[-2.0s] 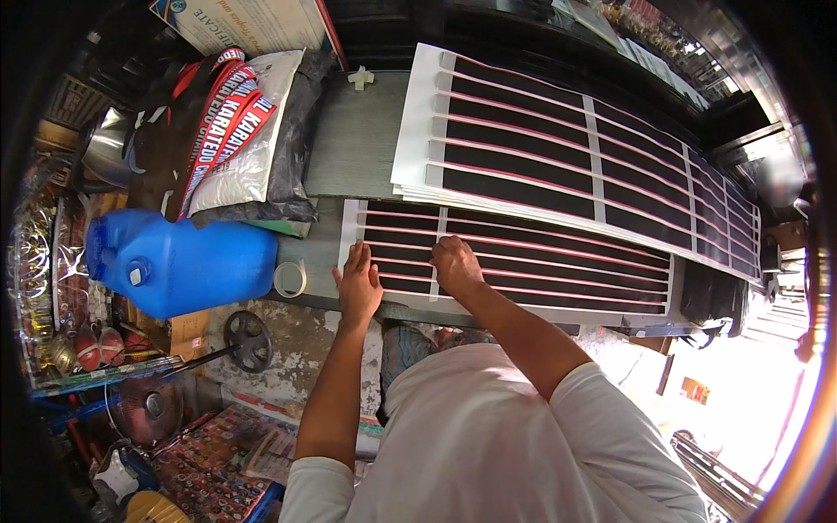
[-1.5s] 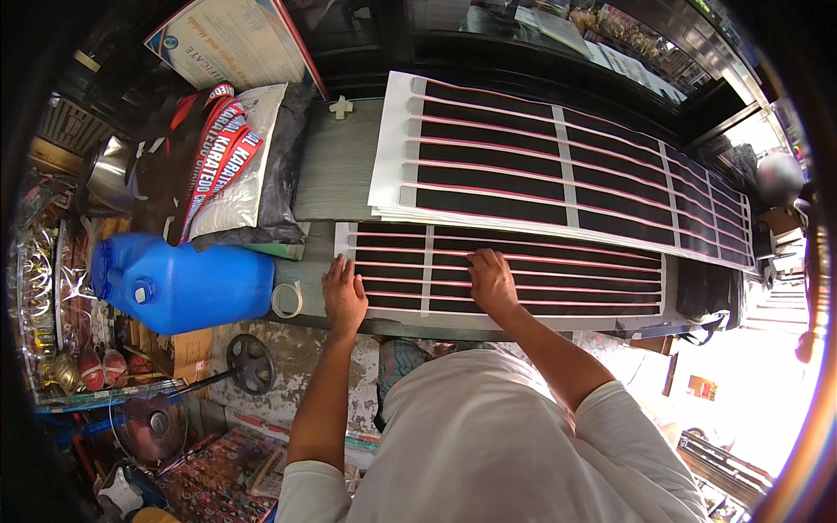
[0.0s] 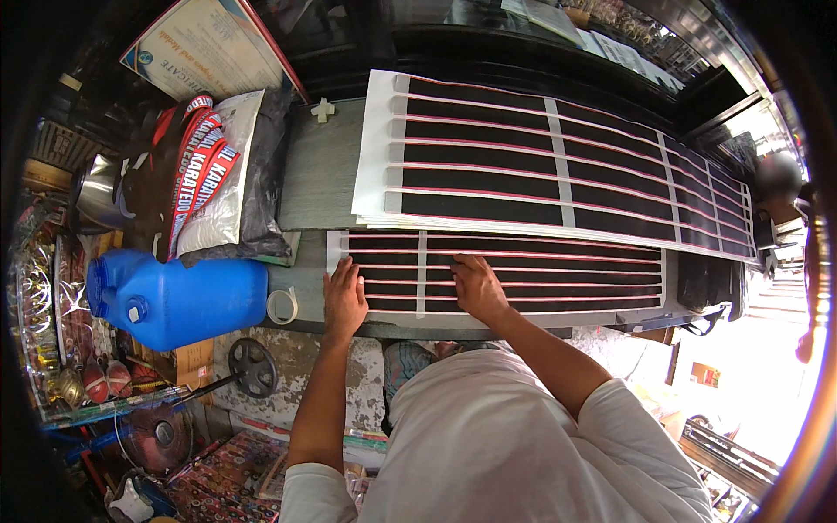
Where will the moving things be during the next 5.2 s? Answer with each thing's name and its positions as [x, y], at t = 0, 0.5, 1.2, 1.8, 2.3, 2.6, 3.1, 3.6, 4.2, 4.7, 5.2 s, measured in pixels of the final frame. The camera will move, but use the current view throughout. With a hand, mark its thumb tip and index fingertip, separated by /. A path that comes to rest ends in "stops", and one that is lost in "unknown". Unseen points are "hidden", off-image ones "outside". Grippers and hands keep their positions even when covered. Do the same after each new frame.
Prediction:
left hand: [360, 280]/[354, 266] [382, 277]/[380, 268] [409, 281]/[405, 266] [412, 275]/[413, 261] stops
right hand: [459, 278]/[453, 268] [461, 280]/[457, 271] [447, 274]/[443, 264] [441, 266]/[439, 248] [438, 267]/[440, 250] [435, 262]/[443, 253] [436, 258]/[447, 252] [439, 265]/[429, 252] [428, 265]/[424, 254] [421, 264]/[423, 258] [434, 264]/[433, 253]

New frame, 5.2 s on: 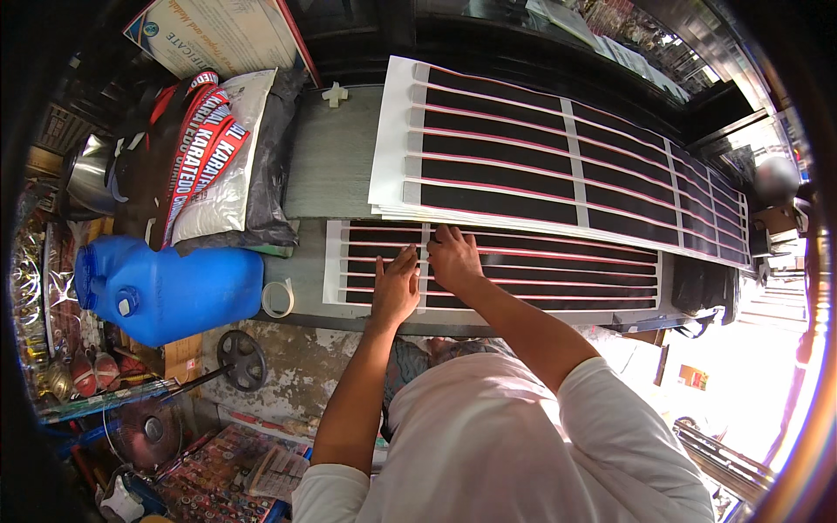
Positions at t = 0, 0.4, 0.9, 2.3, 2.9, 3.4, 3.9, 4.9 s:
left hand: [415, 271]/[415, 254] [360, 253]/[352, 234] [354, 255]/[348, 233] [354, 255]/[348, 233] [400, 269]/[391, 243] [410, 272]/[400, 243] [411, 272]/[409, 243] [412, 273]/[411, 243]
right hand: [436, 259]/[434, 247] [459, 245]/[460, 232] [450, 249]/[452, 232] [446, 235]/[451, 220] [445, 267]/[438, 253] [437, 265]/[433, 244] [441, 266]/[436, 246] [426, 243]/[425, 234]

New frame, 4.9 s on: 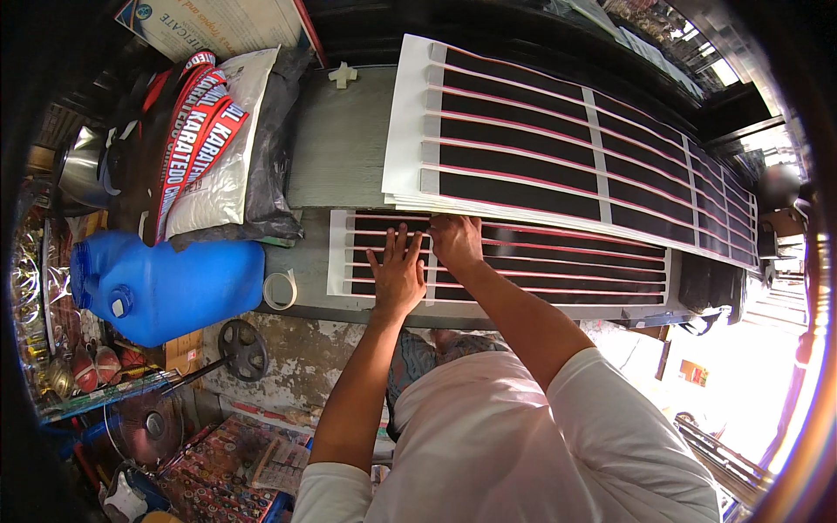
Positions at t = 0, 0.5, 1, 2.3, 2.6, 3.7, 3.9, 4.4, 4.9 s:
left hand: [418, 263]/[417, 232] [417, 264]/[416, 232] [416, 263]/[416, 232] [371, 234]/[356, 213] [379, 233]/[359, 211] [425, 233]/[424, 212] [421, 233]/[422, 215] [419, 234]/[421, 213] [427, 234]/[422, 207]
right hand: [432, 232]/[432, 222] [442, 232]/[435, 222] [440, 232]/[437, 224] [460, 244]/[452, 224] [462, 242]/[450, 217] [448, 244]/[441, 220] [448, 244]/[440, 221] [444, 238]/[435, 213] [459, 242]/[443, 219]

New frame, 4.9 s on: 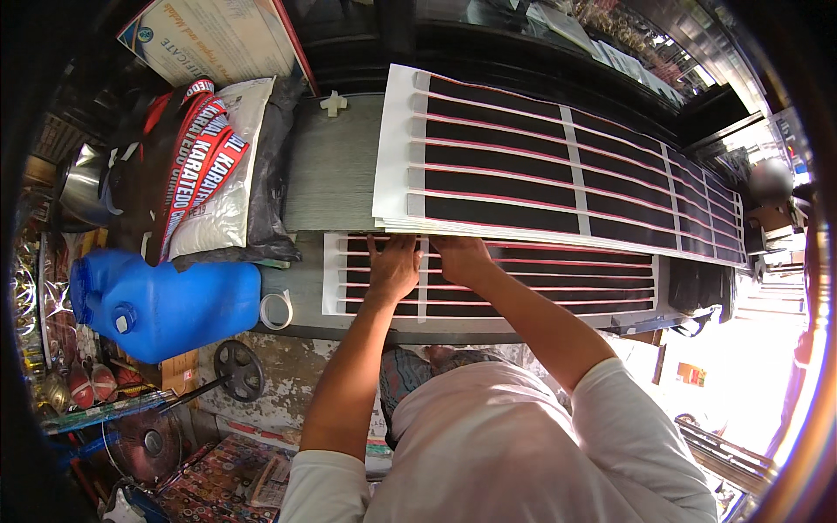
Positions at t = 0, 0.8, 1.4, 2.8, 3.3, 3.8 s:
left hand: [417, 253]/[412, 227] [429, 256]/[415, 231] [402, 253]/[383, 229] [349, 251]/[341, 260] [336, 255]/[332, 266] [335, 251]/[319, 274]
right hand: [448, 260]/[432, 238] [526, 341]/[518, 322] [520, 335]/[512, 319] [483, 288]/[477, 274] [437, 249]/[435, 238] [430, 233]/[425, 219]

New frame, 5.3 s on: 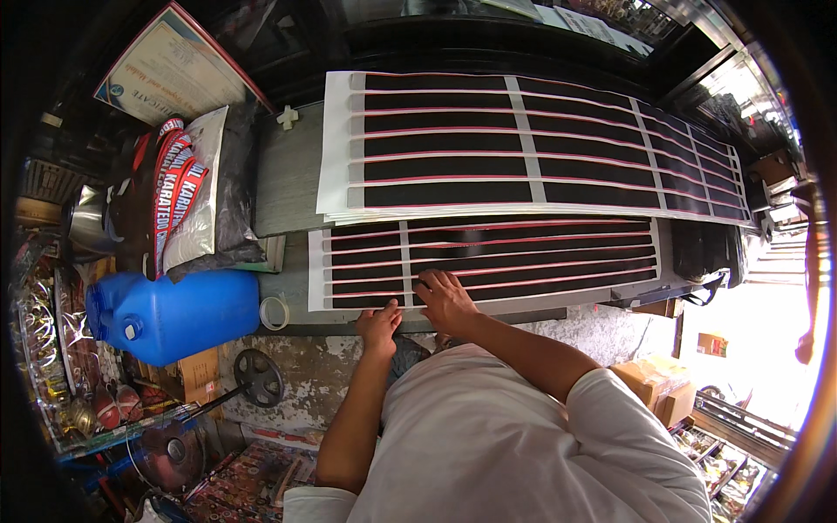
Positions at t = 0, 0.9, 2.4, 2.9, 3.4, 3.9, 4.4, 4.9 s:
left hand: [394, 300]/[383, 297] [398, 303]/[389, 298] [410, 308]/[410, 299] [416, 329]/[411, 308] [419, 329]/[416, 307] [411, 325]/[414, 309] [408, 335]/[403, 305] [427, 347]/[422, 312]
right hand: [426, 312]/[416, 289] [425, 313]/[418, 292] [429, 304]/[427, 297] [442, 325]/[434, 313] [444, 330]/[434, 309] [461, 322]/[454, 304] [435, 332]/[430, 305] [414, 318]/[416, 290]

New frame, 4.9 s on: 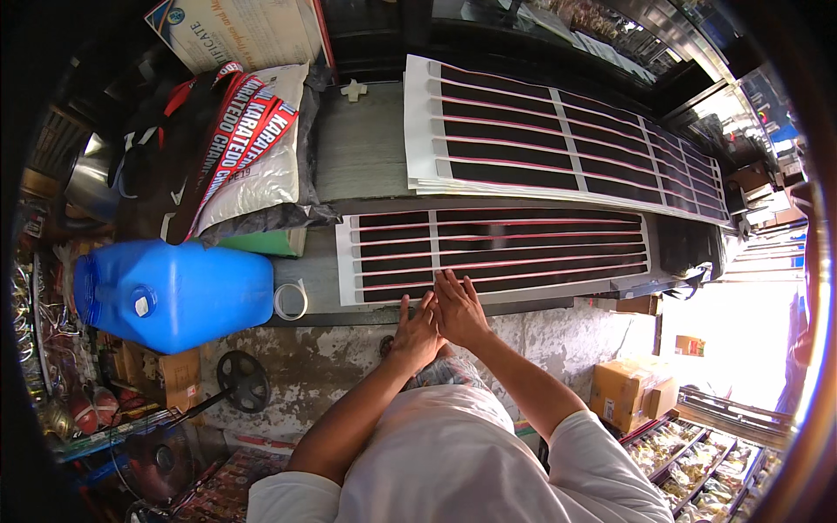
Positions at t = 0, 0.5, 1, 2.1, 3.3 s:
left hand: [445, 338]/[442, 303] [451, 341]/[441, 298] [447, 341]/[442, 300] [354, 436]/[344, 431] [312, 310]/[299, 294]
right hand: [435, 308]/[437, 281] [427, 259]/[433, 233] [430, 244]/[434, 223] [443, 242]/[435, 212] [497, 417]/[504, 409]

